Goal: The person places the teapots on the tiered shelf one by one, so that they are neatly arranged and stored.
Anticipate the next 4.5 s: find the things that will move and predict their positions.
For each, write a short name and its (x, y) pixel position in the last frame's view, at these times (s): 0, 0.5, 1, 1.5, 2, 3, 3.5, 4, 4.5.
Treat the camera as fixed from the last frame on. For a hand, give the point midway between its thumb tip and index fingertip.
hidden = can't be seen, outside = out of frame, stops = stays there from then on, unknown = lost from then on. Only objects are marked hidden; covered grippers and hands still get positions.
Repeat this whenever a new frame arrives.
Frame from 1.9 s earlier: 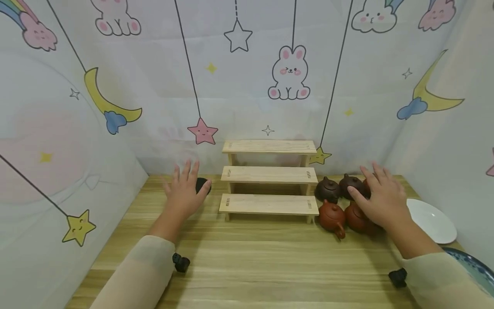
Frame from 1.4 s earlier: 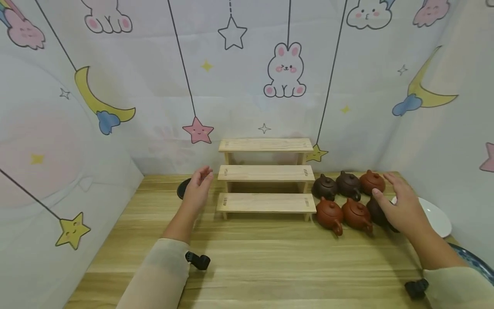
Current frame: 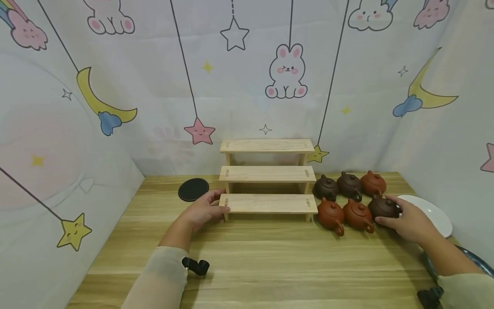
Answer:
dark brown clay teapot: (383, 208) (380, 189) (322, 173) (281, 152) (253, 135) (247, 138) stops
right hand: (374, 205) (368, 184) (314, 169) (274, 148) (247, 134) (250, 137) (302, 169) (341, 189) (352, 198)

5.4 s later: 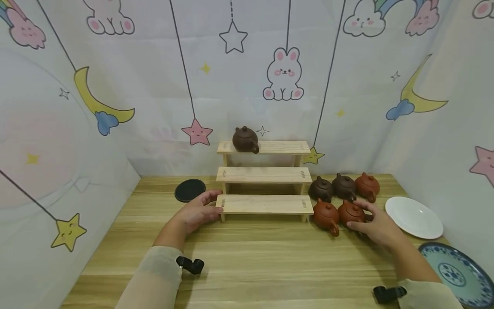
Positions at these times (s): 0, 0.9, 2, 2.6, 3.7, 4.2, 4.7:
red clay teapot: (351, 215) (335, 193) (282, 139) stops
right hand: (343, 210) (329, 189) (276, 136) (273, 137) (310, 176) (321, 193) (319, 204)

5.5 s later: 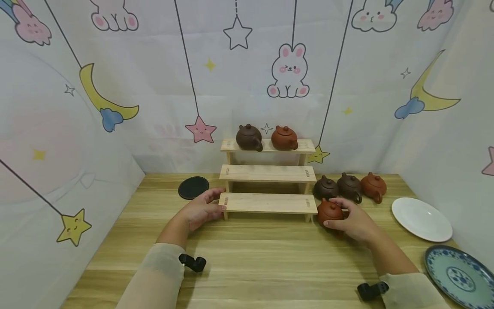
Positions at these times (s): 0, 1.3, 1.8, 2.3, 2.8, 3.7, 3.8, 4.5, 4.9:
red clay teapot: (330, 213) (274, 190) (250, 169) (245, 166) stops
right hand: (320, 210) (267, 185) (244, 166) (240, 162) (249, 166) (314, 184) (317, 185) (352, 184) (365, 183)

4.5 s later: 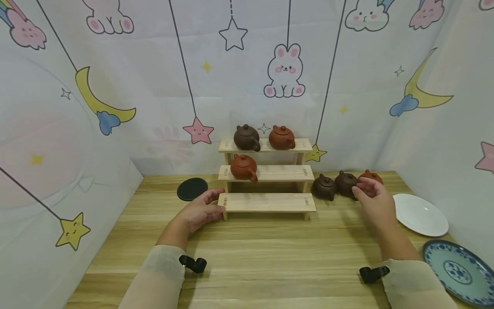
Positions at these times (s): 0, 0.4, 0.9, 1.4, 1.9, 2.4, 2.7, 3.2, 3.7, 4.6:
red clay teapot: (370, 178) (370, 178) (369, 182) (370, 181) (375, 174) (355, 173) (333, 172) (295, 172) (282, 166) (282, 167)
right hand: (349, 182) (362, 180) (368, 174) (362, 177) (370, 169) (348, 167) (326, 168) (289, 167) (277, 162) (300, 164)

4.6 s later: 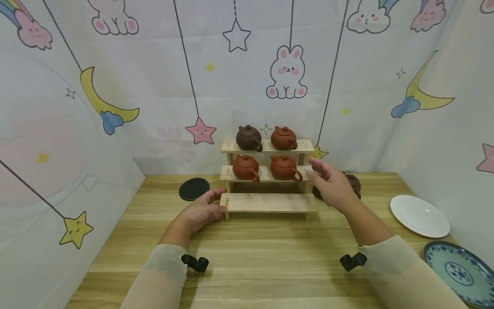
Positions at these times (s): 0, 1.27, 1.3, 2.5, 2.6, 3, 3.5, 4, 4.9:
dark brown clay teapot: (352, 184) (352, 184) (352, 184) (350, 185) (352, 185) (356, 189) (333, 201) (292, 209) (249, 199)
right hand: (302, 164) (349, 175) (349, 175) (342, 179) (344, 179) (348, 183) (323, 195) (284, 205) (240, 195)

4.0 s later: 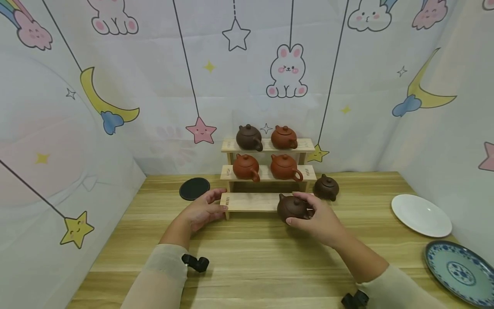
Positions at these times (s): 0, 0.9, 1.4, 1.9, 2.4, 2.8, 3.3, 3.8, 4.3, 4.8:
dark brown clay teapot: (293, 209) (249, 198) stops
right hand: (284, 205) (241, 195) (238, 192) (261, 194) (308, 191) (323, 186) (326, 180) (320, 180) stops

